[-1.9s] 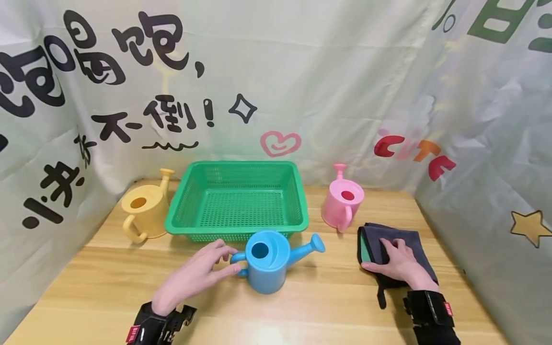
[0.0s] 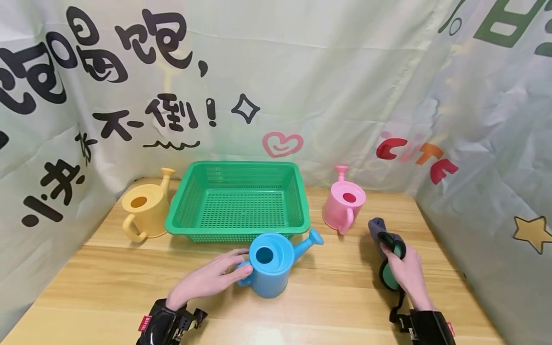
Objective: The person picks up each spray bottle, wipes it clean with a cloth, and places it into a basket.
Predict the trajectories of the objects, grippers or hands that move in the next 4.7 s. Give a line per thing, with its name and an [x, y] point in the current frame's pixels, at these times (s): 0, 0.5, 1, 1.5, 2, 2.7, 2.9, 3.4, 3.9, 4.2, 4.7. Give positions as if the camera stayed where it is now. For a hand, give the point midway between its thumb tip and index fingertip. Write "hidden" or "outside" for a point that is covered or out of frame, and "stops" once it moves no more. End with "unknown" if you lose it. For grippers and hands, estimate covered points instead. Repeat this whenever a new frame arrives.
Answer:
blue watering can: [271, 265] [273, 259] [278, 235] [287, 225] [282, 209] [280, 197] [279, 203] [279, 189] [277, 201] [280, 202] [279, 189]
dark gray and green cloth: [389, 252] [393, 246] [359, 226] [320, 211] [307, 211] [303, 216] [305, 213] [301, 215] [305, 215] stops
left hand: [257, 267] [253, 256] [258, 238] [273, 222] [274, 209] [280, 222] [276, 229] [272, 225] [271, 228] [274, 228] [279, 222]
right hand: [391, 247] [408, 237] [371, 224] [320, 214] [305, 215] [292, 230] [301, 223] [288, 236] [300, 229] [302, 229] [292, 238]

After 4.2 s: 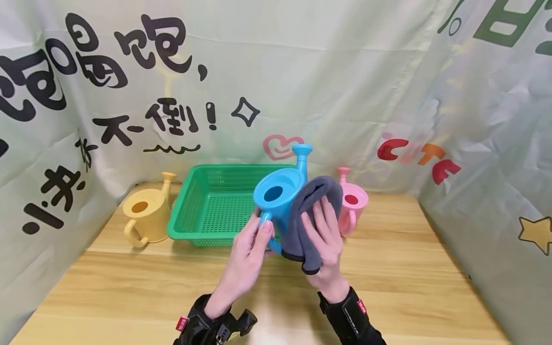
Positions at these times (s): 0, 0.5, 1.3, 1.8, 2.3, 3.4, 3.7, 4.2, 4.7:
blue watering can: [281, 205] [281, 192] [279, 192] [286, 214] [278, 190] [279, 193] [285, 215] [277, 200] [281, 211]
right hand: [304, 233] [295, 242] [290, 242] [320, 224] [287, 245] [293, 242] [317, 224] [293, 241] [309, 235]

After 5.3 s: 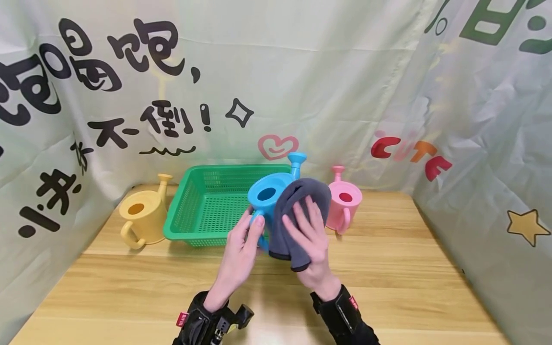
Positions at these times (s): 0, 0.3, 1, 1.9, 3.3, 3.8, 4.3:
blue watering can: [270, 203] [268, 191] [278, 213] [279, 213] [280, 208] stops
dark gray and green cloth: [298, 218] [292, 221] [306, 214] [308, 213] [316, 212] [320, 214] [330, 217]
left hand: [267, 229] [267, 224] [270, 231] [271, 230] [266, 229] [252, 221] [239, 220]
right hand: [291, 237] [281, 241] [309, 223] [312, 220] [320, 215] [324, 223] [333, 212]

